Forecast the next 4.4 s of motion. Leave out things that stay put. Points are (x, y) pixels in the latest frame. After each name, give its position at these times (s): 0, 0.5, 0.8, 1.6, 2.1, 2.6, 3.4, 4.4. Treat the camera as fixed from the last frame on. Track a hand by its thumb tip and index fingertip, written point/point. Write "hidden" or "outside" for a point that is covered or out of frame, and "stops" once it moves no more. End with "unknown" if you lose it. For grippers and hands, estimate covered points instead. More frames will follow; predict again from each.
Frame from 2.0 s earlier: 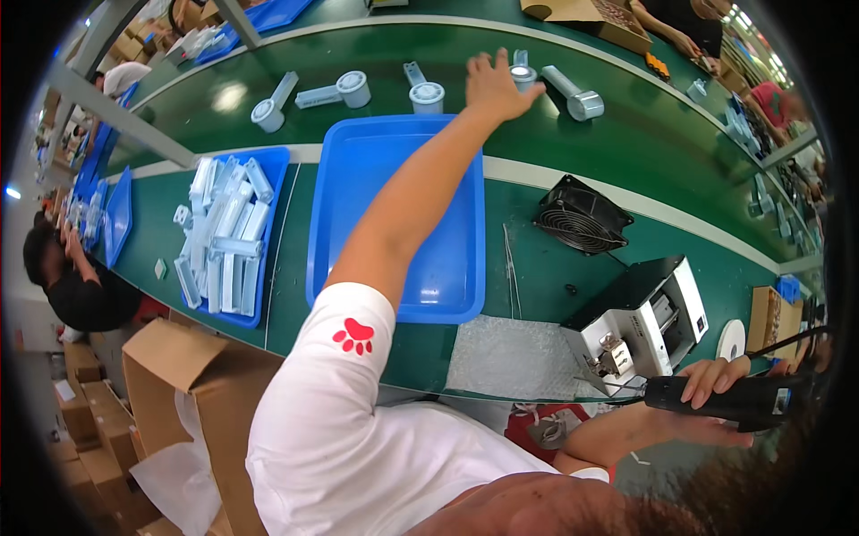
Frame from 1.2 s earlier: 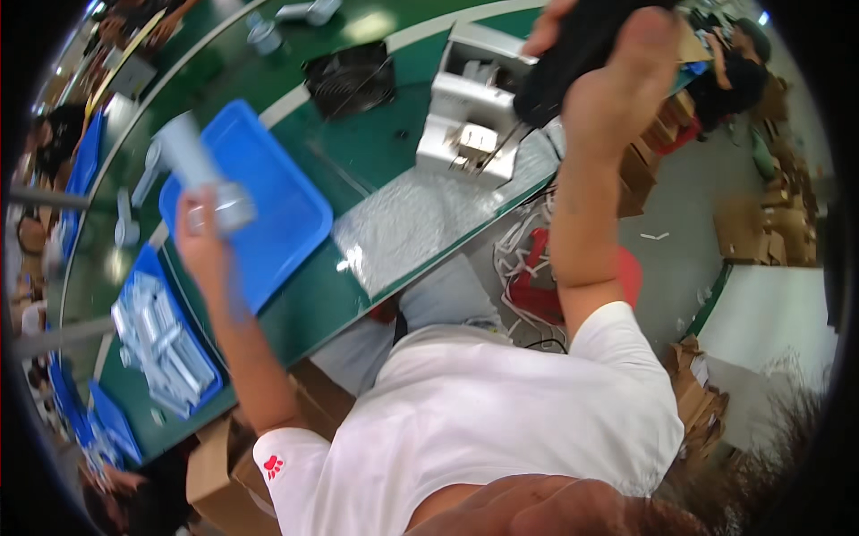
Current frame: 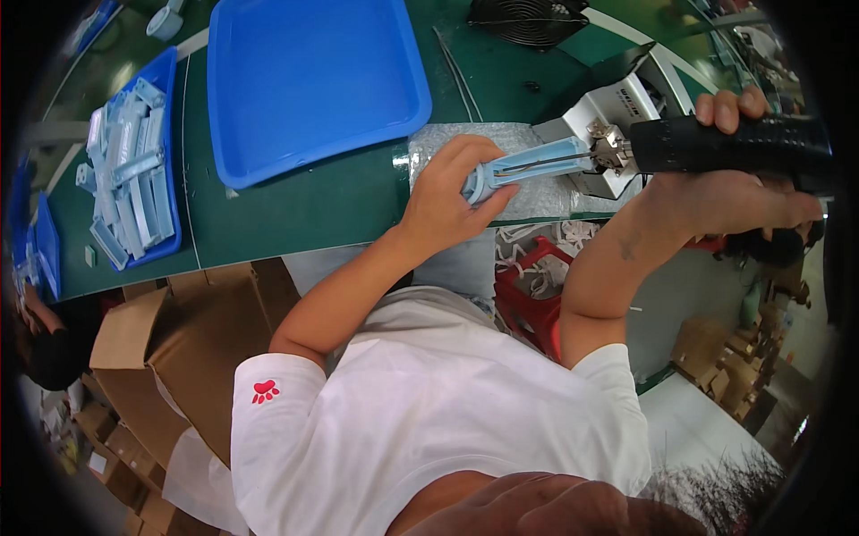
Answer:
black electric screwdriver: (725, 145) (733, 155) (752, 127) (764, 139) (736, 190) (711, 165) (760, 142) (714, 172)
right hand: (820, 249)/(781, 95) (788, 229)/(771, 102) (783, 171)/(758, 96) unknown

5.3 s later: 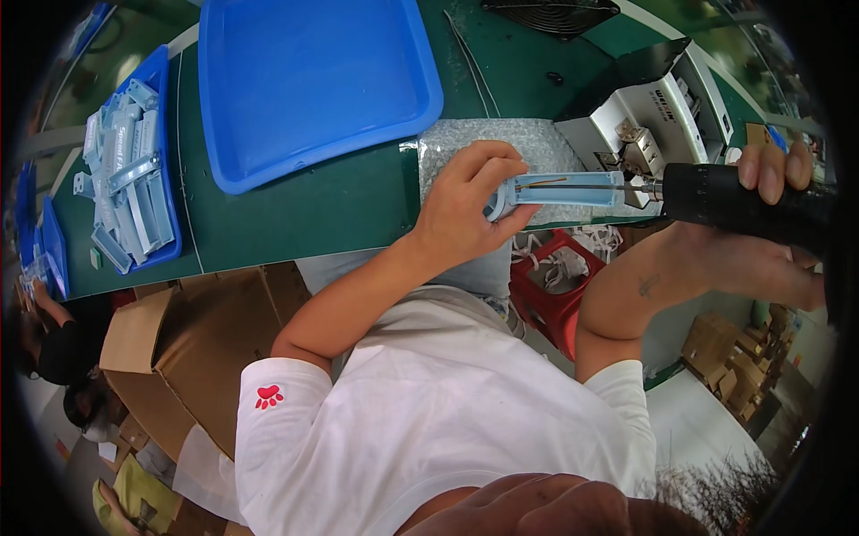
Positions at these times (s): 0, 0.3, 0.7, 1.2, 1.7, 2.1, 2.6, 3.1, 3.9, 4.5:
black electric screwdriver: (745, 201) (746, 223) (800, 238) (809, 224) (792, 196) (726, 168) (810, 163) (798, 189) (748, 169) (765, 206)
light blue plastic housing with round base: (553, 192) (555, 199) (542, 203) outside outside stops
light blue plastic housing with round base: outside outside outside outside outside hidden (527, 146) (548, 165) (546, 172) (540, 172)
left hand: (529, 205)/(524, 170) (526, 206)/(524, 174) (499, 216)/(497, 179) outside outside outside (499, 171)/(492, 128) (518, 181)/(512, 150) (526, 192)/(515, 158) (515, 192)/(506, 159)

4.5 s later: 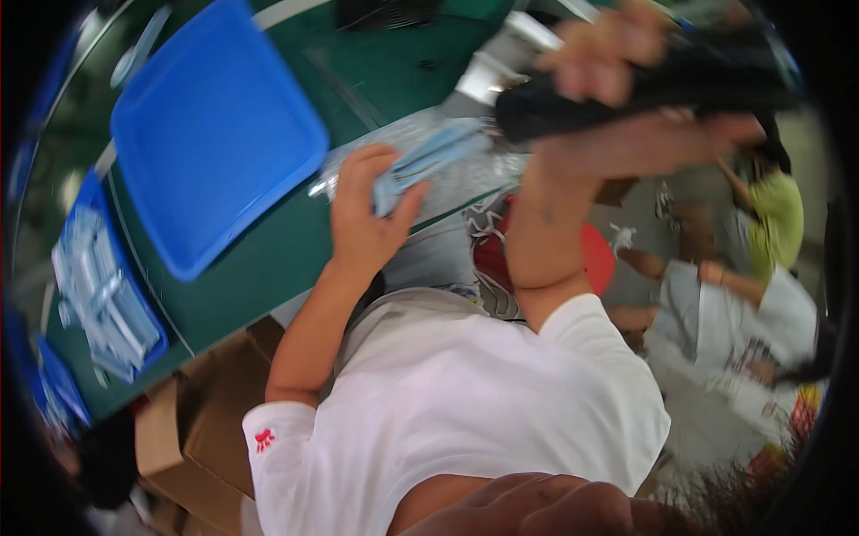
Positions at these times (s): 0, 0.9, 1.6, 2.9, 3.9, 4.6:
black electric screwdriver: (644, 87) (677, 100) (637, 79) (634, 91) (758, 77) (745, 76)
light blue plastic housing with round base: (427, 161) (425, 155) (437, 160) (445, 172) (408, 161) (410, 146)
left hand: (420, 187)/(396, 162) (417, 181)/(397, 156) (427, 186)/(405, 160) (430, 190)/(408, 164) (400, 184)/(387, 171) (394, 171)/(380, 164)
right hand: (760, 136)/(682, 27) (791, 149)/(717, 30) (781, 123)/(713, 24) (779, 131)/(708, 34) (795, 124)/(747, 21) unknown

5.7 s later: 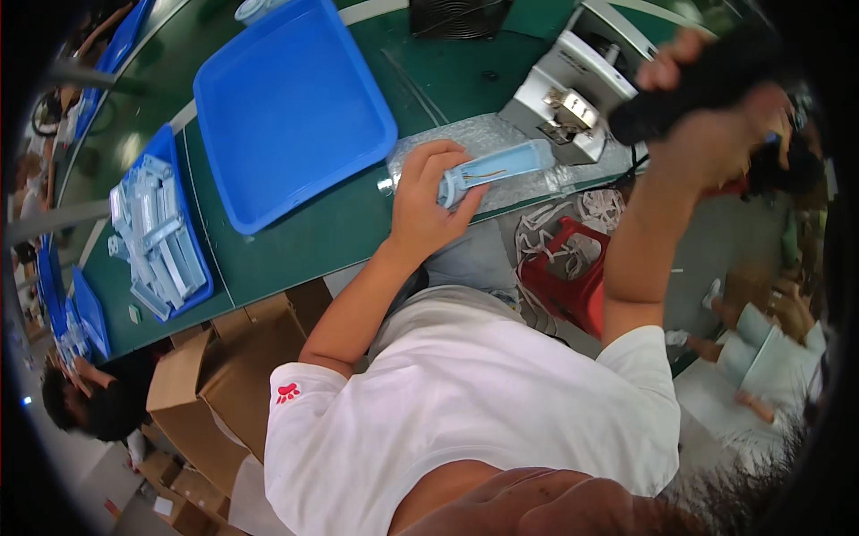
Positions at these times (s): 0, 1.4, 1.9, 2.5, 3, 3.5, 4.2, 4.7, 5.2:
black electric screwdriver: (695, 83) (669, 143) (780, 170) (738, 132) (733, 106) (702, 36) (667, 67) (650, 69) (668, 90)
light blue plastic housing with round base: (494, 169) (520, 179) outside outside stops
light blue plastic housing with round base: (255, 8) (255, 8) (255, 8) outside outside (484, 151) (490, 165) (487, 168) (497, 168)
left hand: (476, 185)/(464, 158) (484, 192)/(468, 162) outside (315, 15)/outside outside (476, 173)/(465, 150) (492, 183)/(474, 154) stops
right hand: (796, 122)/(724, 29) (779, 228)/(703, 98) unknown

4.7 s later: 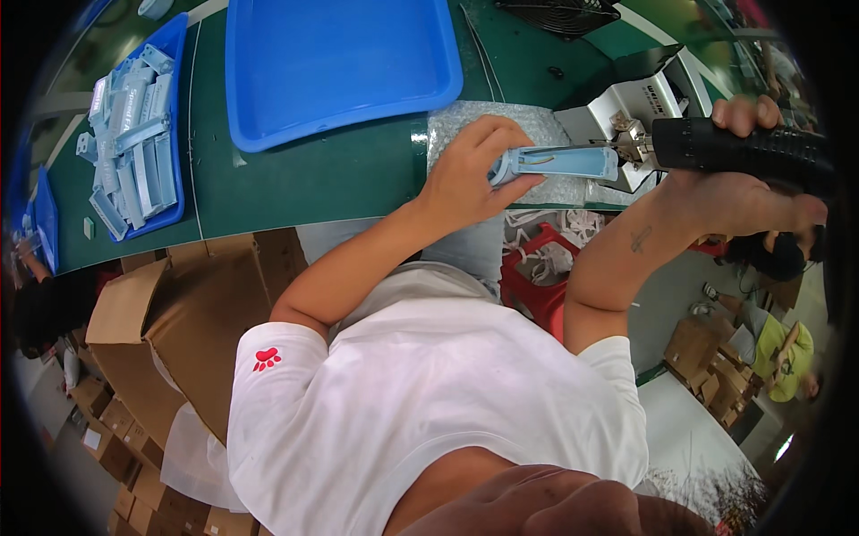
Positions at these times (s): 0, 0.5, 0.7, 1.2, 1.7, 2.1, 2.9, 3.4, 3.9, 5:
black electric screwdriver: (738, 151) (747, 177) (778, 225) (773, 158) (744, 174) (738, 183) (773, 211) (816, 197) (793, 205) (781, 185)
light blue plastic housing with round base: (553, 165) (555, 167) (540, 144) (543, 153) (553, 164) (555, 166) (544, 180) (496, 129) (518, 148) (538, 155)
left hand: (533, 179)/(528, 144) (529, 178)/(527, 145) (519, 167)/(515, 135) (523, 171)/(518, 140) (532, 177)/(525, 145) (532, 179)/(526, 148) (515, 187)/(520, 155) (500, 157)/(488, 118) (509, 170)/(508, 138) (518, 173)/(512, 139)
right hand: (821, 237)/(783, 108) (798, 276)/(776, 161) unknown

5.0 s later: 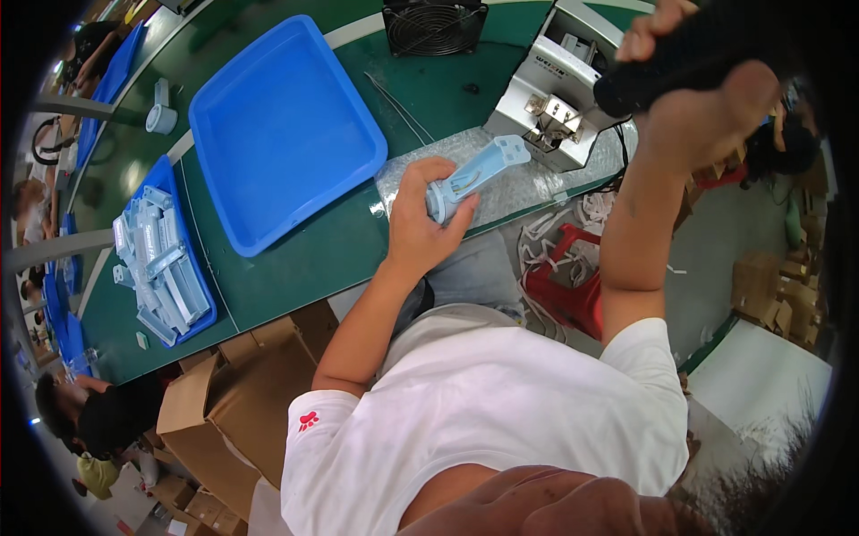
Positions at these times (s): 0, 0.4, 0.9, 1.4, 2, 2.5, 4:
black electric screwdriver: (678, 60) (666, 45) (688, 114) (651, 104) (642, 108) (648, 131) (662, 145)
light blue plastic housing with round base: (475, 176) (477, 177) (490, 176) (498, 182) (498, 184) (504, 188) (505, 191)
left hand: (470, 198)/(450, 172) (471, 199)/(451, 172) (475, 200)/(463, 173) (484, 203)/(468, 176) (484, 205)/(468, 176) (483, 209)/(469, 177) (486, 213)/(472, 181)

